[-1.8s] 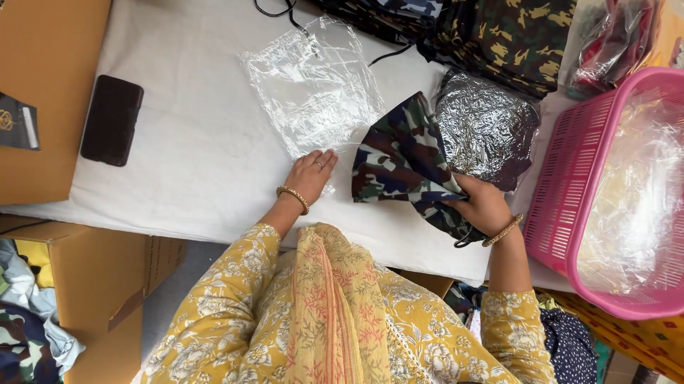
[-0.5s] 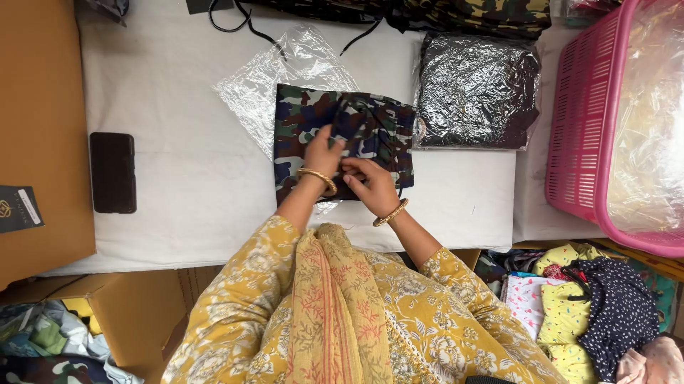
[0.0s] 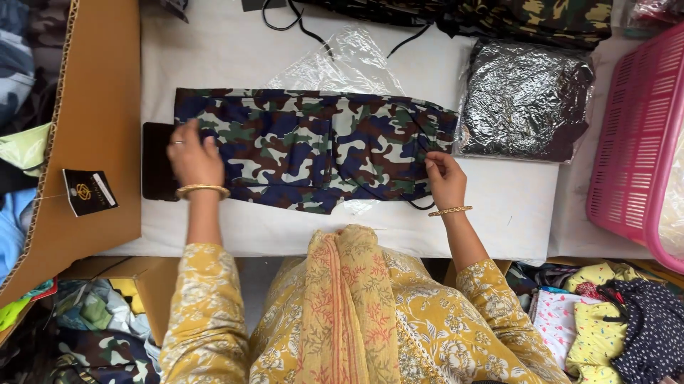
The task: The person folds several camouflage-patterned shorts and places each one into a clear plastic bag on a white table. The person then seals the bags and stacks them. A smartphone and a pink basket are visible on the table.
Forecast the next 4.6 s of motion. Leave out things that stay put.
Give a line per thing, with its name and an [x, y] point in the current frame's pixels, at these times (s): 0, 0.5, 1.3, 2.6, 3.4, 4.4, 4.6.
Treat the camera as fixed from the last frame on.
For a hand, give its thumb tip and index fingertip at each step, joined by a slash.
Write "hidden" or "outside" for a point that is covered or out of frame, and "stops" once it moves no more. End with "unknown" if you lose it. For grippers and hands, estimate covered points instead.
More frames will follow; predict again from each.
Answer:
navy and green camouflage shorts: [318, 147] [318, 141] [335, 143] [371, 144] [362, 133] stops
left hand: [211, 141]/[197, 121] [301, 166]/[288, 138] [232, 135]/[223, 132] [333, 174]/[330, 140] [328, 176]/[326, 167] [360, 184]/[364, 169] [365, 173]/[365, 168]
right hand: [429, 162]/[428, 155] [317, 146]/[338, 130] [342, 163]/[343, 140] [408, 150]/[420, 144] [373, 207]/[369, 194] [392, 216]/[385, 208] [375, 225]/[370, 218]

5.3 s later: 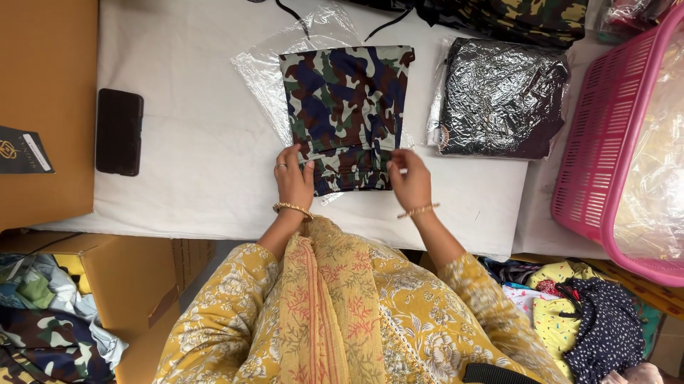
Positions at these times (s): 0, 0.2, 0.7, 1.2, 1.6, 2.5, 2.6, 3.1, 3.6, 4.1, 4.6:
navy and green camouflage shorts: [346, 115] [347, 123] [351, 114] [401, 124] [392, 176] [361, 175] [358, 175] [361, 179] [380, 141] [354, 144] [353, 136]
clear plastic bag: [299, 73] [299, 73] [299, 73] [301, 94] [306, 84] [307, 75] [308, 76] [322, 89] [365, 41] [327, 110] [325, 105]
left hand: [313, 163]/[303, 149] [318, 166]/[295, 154] [352, 170]/[329, 140] [341, 194]/[353, 167] [319, 165]/[333, 154] [297, 159]/[328, 129] [299, 158]/[329, 128] [317, 163]/[355, 131] [355, 200]/[350, 159] [250, 305]/[250, 275] [207, 279]/[205, 268]
right hand: [390, 162]/[394, 153] [384, 143]/[404, 136] [366, 142]/[372, 113] [413, 140]/[415, 120] [421, 206]/[401, 190] [386, 196]/[383, 143] [378, 198]/[382, 153] [370, 177]/[370, 163] [397, 145]/[376, 142] [355, 159]/[372, 140] [361, 158]/[370, 147]

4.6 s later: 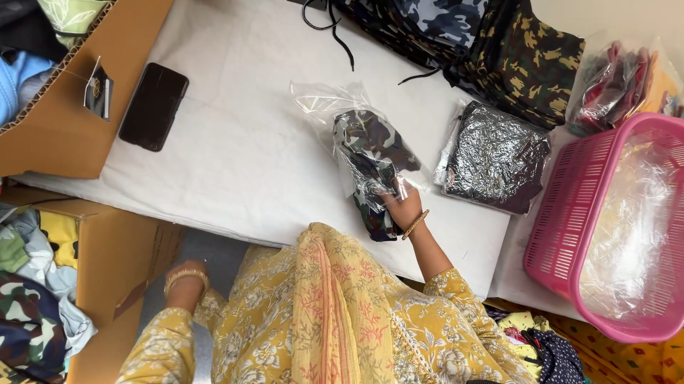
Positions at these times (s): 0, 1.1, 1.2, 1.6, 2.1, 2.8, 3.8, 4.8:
navy and green camouflage shorts: [374, 171] [388, 176] [388, 170] [383, 135] [382, 147] [373, 139] [368, 137] [375, 139]
clear plastic bag: [358, 139] [400, 138] [400, 136] [396, 129] [384, 138] [377, 130] [370, 131] [375, 144]
left hand: [199, 290]/[196, 278] [403, 207]/[439, 196] [413, 195]/[445, 188] [411, 204]/[443, 191] [377, 214]/[353, 164] [365, 202]/[357, 174] [358, 202]/[357, 175] [362, 241]/[358, 217]
right hand: [379, 192]/[387, 183] [388, 197]/[390, 184] [391, 194]/[398, 177] [396, 159]/[419, 138] [392, 160]/[416, 144] [384, 136]/[382, 115] [372, 124]/[383, 94] [379, 195]/[366, 171]

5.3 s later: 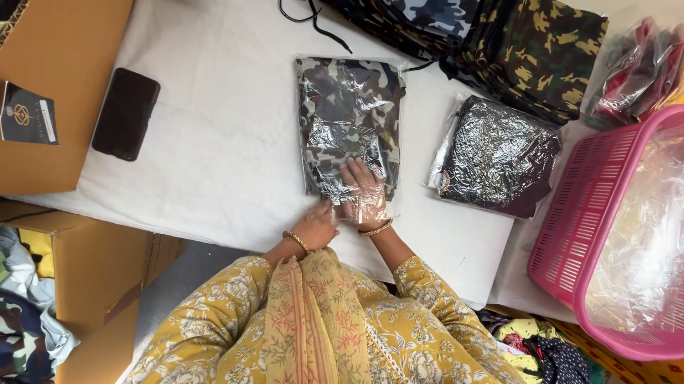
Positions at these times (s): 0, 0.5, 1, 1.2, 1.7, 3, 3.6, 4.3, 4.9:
navy and green camouflage shorts: [351, 128] [347, 125] [346, 126] [348, 123] [344, 121] [343, 119] [345, 121] [334, 119] [368, 116]
clear plastic bag: [351, 134] [347, 131] [346, 128] [348, 125] [345, 124] [343, 122] [346, 128] [333, 124] [369, 121]
left hand: [336, 235]/[332, 213] [354, 229]/[352, 188] [353, 230]/[353, 185] [352, 229]/[354, 185] [352, 229]/[353, 185] [351, 227]/[351, 184] [348, 228]/[350, 186] [321, 168]/[290, 149] [408, 213]/[405, 182]
right hand: [342, 195]/[343, 164] [338, 137]/[365, 110] [358, 103]/[383, 91] [360, 91]/[395, 75] [359, 92]/[387, 76] [351, 80]/[378, 57] [356, 160]/[376, 135] [340, 170]/[339, 144] [367, 217]/[356, 211]

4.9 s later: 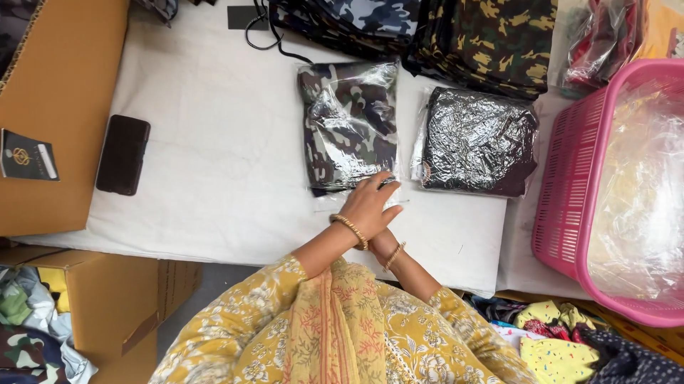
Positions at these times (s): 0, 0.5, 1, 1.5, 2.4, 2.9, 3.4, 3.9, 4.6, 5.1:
navy and green camouflage shorts: [349, 126] [353, 127] [353, 130] [359, 148] [357, 133] [358, 125] [360, 126] [361, 135] [351, 159] [350, 152]
clear plastic bag: [351, 130] [353, 131] [354, 134] [358, 136] [356, 124] [358, 119] [360, 120] [360, 128] [351, 153] [350, 155]
left hand: [397, 209]/[390, 180] [325, 183]/[325, 168] [318, 191]/[308, 177] [318, 189]/[314, 181] [358, 224]/[352, 190] [361, 229]/[355, 188] [359, 228]/[356, 186] [360, 227]/[355, 198] [338, 247]/[344, 235] [336, 251]/[341, 237]
right hand: [365, 221]/[354, 217] [358, 213]/[351, 192] [362, 190]/[372, 172] [361, 203]/[352, 190] [331, 127]/[340, 101] [314, 98]/[312, 74] [313, 102]/[314, 87] [346, 184]/[339, 162] [353, 223]/[343, 203] [353, 206]/[336, 191]

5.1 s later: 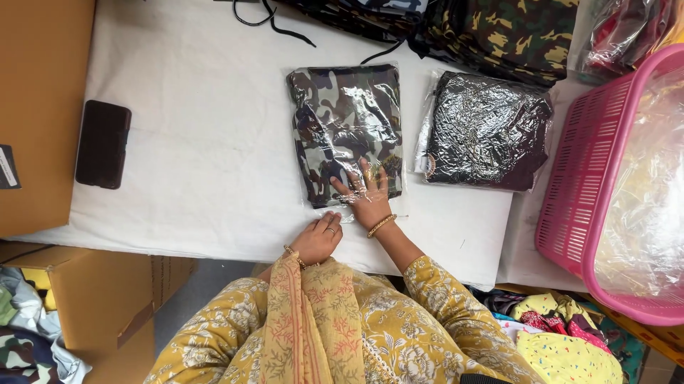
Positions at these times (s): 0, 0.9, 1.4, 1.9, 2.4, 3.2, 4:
left hand: [332, 239]/[337, 225] [320, 220]/[332, 208] [317, 214]/[318, 210] [322, 214]/[321, 197] [316, 214]/[319, 209] [319, 193]/[312, 197] [317, 187]/[309, 193]
right hand: [350, 193]/[332, 177] [402, 216]/[394, 200] [379, 217]/[379, 200] [380, 191]/[380, 187] [386, 190]/[386, 185] [377, 181]/[385, 178] [391, 178]/[393, 176]

